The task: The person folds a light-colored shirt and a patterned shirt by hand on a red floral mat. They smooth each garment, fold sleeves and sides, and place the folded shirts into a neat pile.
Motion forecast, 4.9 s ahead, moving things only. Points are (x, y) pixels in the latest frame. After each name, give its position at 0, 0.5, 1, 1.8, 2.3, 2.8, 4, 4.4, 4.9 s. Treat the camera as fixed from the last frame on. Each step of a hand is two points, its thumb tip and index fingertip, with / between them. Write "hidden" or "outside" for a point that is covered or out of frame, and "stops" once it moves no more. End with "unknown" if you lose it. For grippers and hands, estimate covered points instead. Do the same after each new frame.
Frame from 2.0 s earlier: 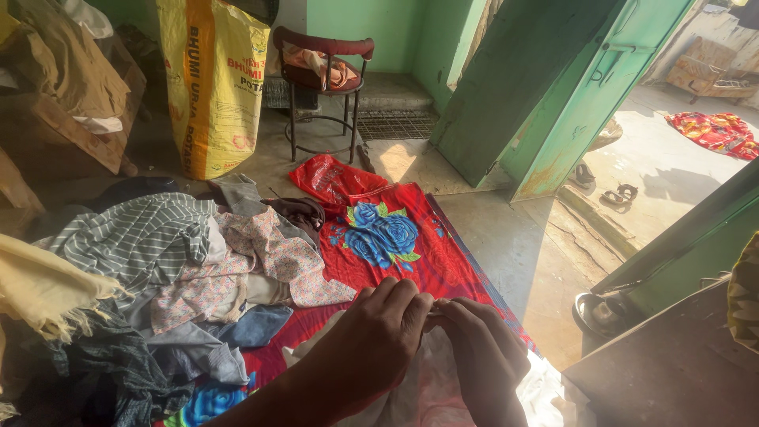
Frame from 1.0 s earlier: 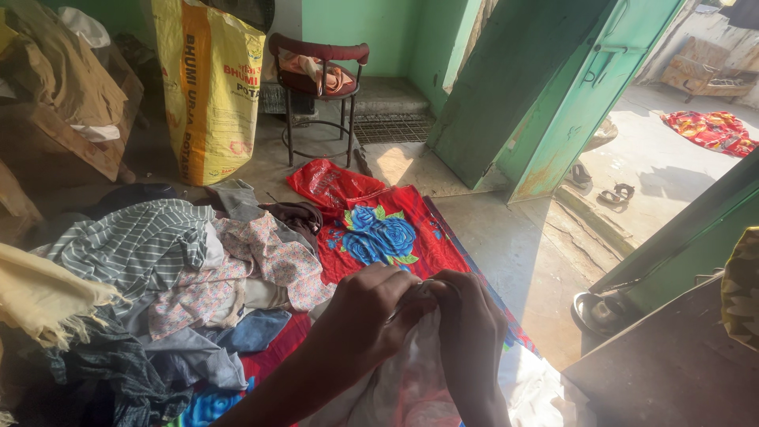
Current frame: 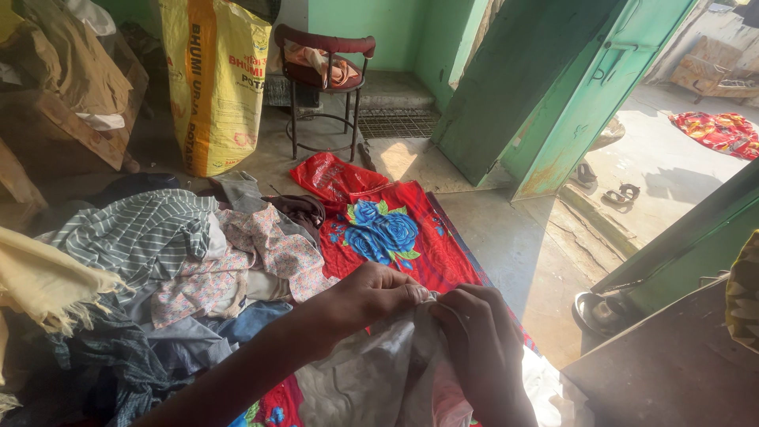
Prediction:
light grey short-sleeved collared shirt: (385, 374) (380, 382) (384, 383) (376, 357) (376, 368) (381, 366) (403, 359) (406, 361) (410, 366)
left hand: (422, 294)/(420, 317) (409, 301)/(416, 323) (399, 299)/(403, 323) (415, 275)/(402, 279) (417, 267)/(423, 270) (424, 285)/(416, 270) (425, 262)/(437, 276) (418, 276)/(428, 286) (429, 290)/(426, 285)
right hand: (436, 314)/(448, 298) (421, 325)/(422, 302) (413, 312)/(425, 299) (418, 273)/(424, 261) (433, 275)/(426, 255) (437, 271)/(451, 266) (450, 265)/(442, 264) (433, 294)/(433, 288) (430, 297)/(434, 275)

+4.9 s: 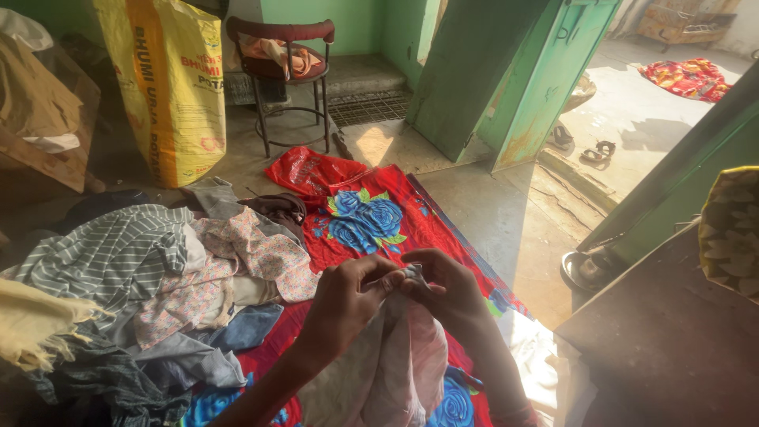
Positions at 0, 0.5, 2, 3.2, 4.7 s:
light grey short-sleeved collared shirt: (389, 356) (432, 356) (399, 389) (379, 305) (373, 275)
left hand: (400, 276)/(397, 271) (443, 261)/(443, 260) (414, 301)/(412, 302) (360, 181)/(361, 157) (333, 209)/(358, 187)
right hand: (404, 282)/(406, 258) (444, 278)/(460, 245) (423, 305)/(407, 309) (433, 236)/(430, 227) (480, 245)/(471, 243)

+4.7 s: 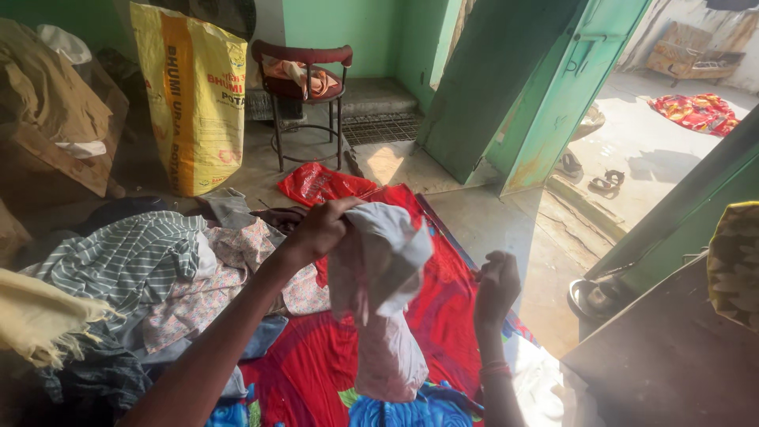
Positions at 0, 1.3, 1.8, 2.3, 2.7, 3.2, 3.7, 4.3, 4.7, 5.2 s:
light grey short-sleeved collared shirt: (379, 291) (396, 300) (420, 315) (405, 337) (404, 303) (402, 305) (395, 315) (395, 320) (398, 325) (398, 328)
left hand: (344, 225)/(368, 205) (297, 215)/(305, 198) (293, 227)/(302, 219) (334, 249)/(328, 254) (386, 252)/(378, 247) (383, 287)/(374, 287) (382, 270)/(378, 265) (424, 306)/(424, 299) stops
right hand: (484, 266)/(475, 264) (519, 261)/(525, 260) (549, 279)/(538, 279) (488, 284)/(496, 293) (457, 258)/(461, 256) (426, 284)/(433, 279) (426, 298)/(431, 294) (437, 298)/(438, 296) (474, 329)/(477, 312) (488, 338)/(497, 321)

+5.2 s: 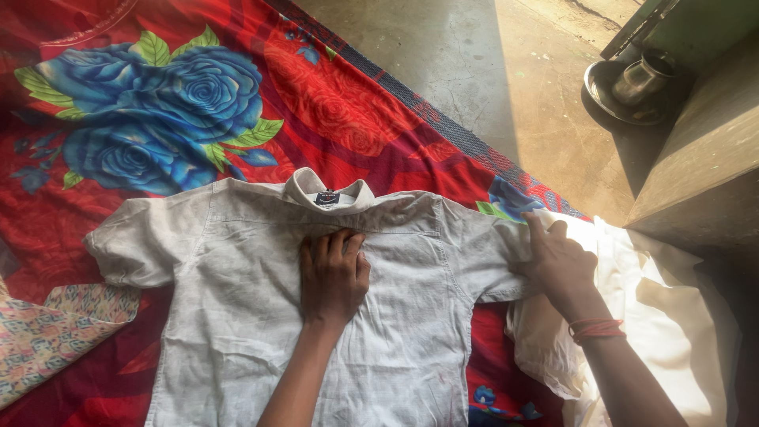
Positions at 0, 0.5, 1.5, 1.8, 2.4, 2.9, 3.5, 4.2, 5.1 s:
light grey short-sleeved collared shirt: (320, 320) (321, 297) (318, 282) (334, 288) (328, 280) (313, 332) outside (402, 425) (364, 339)
left hand: (362, 256)/(359, 236) (363, 259)/(352, 237) (144, 218)/(150, 214) (138, 221)/(119, 195) (139, 203)/(123, 194) (36, 339)/(32, 324) outside outside (455, 389)/(414, 355)
right hand: (521, 259)/(533, 215) (347, 204)/(349, 177) (344, 196)/(361, 186) (346, 196)/(365, 185) (290, 208)/(291, 193) (118, 284)/(111, 258) (391, 215)/(395, 209) (370, 272)/(370, 235) (532, 266)/(563, 247)

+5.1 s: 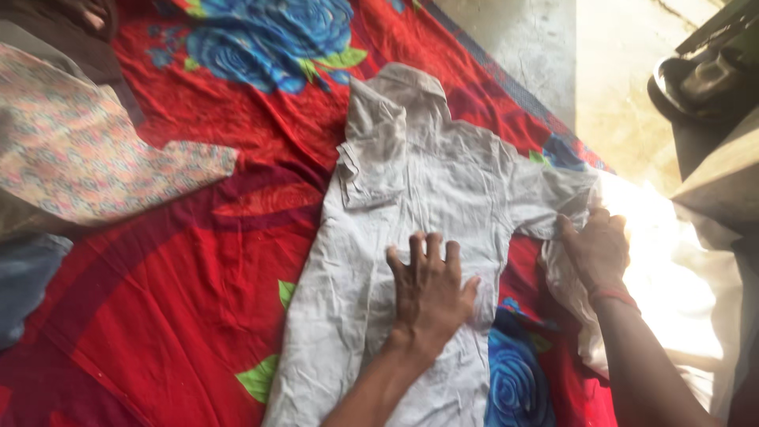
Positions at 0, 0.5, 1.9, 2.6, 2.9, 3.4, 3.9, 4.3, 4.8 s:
light grey short-sleeved collared shirt: (403, 249) (407, 298) (388, 298) (403, 295) (401, 283) (385, 285) (392, 332) (345, 421) (389, 291)
left hand: (480, 282)/(451, 250) outside outside (332, 411)/(310, 409) (342, 354)/(315, 325) (384, 358)/(359, 302) outside/(264, 421) outside (316, 325)/(298, 333)
right hand: (563, 221)/(596, 209) (569, 226)/(583, 222) (452, 102)/(451, 113) (469, 185)/(502, 183) (464, 180)/(483, 159) (430, 281)/(465, 245) outside outside (444, 373)/(436, 366)

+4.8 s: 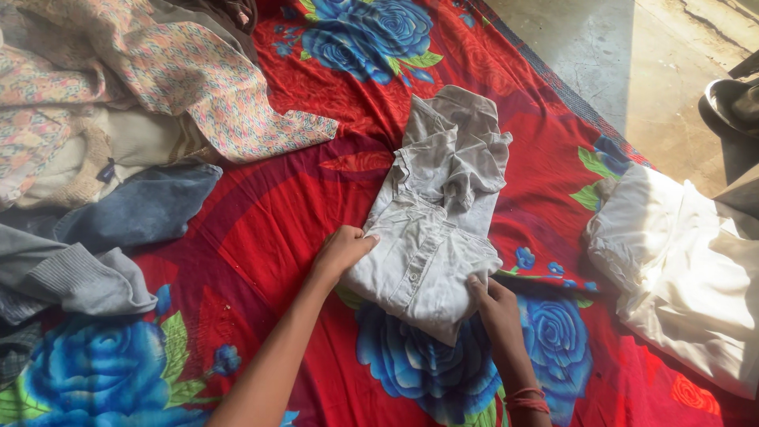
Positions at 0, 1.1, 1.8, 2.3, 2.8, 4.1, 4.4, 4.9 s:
light grey short-sleeved collared shirt: (436, 219) (431, 249) (429, 227) (422, 215) (425, 209) hidden outside outside
left hand: (381, 240)/(365, 248) (334, 345)/(349, 331) (391, 155)/(388, 137) (387, 162)/(380, 154) (384, 174)/(363, 177) unknown
right hand: (474, 276)/(467, 279) (451, 364)/(443, 350) (482, 170)/(492, 158) (458, 170)/(476, 157) (460, 212)/(462, 230) unknown

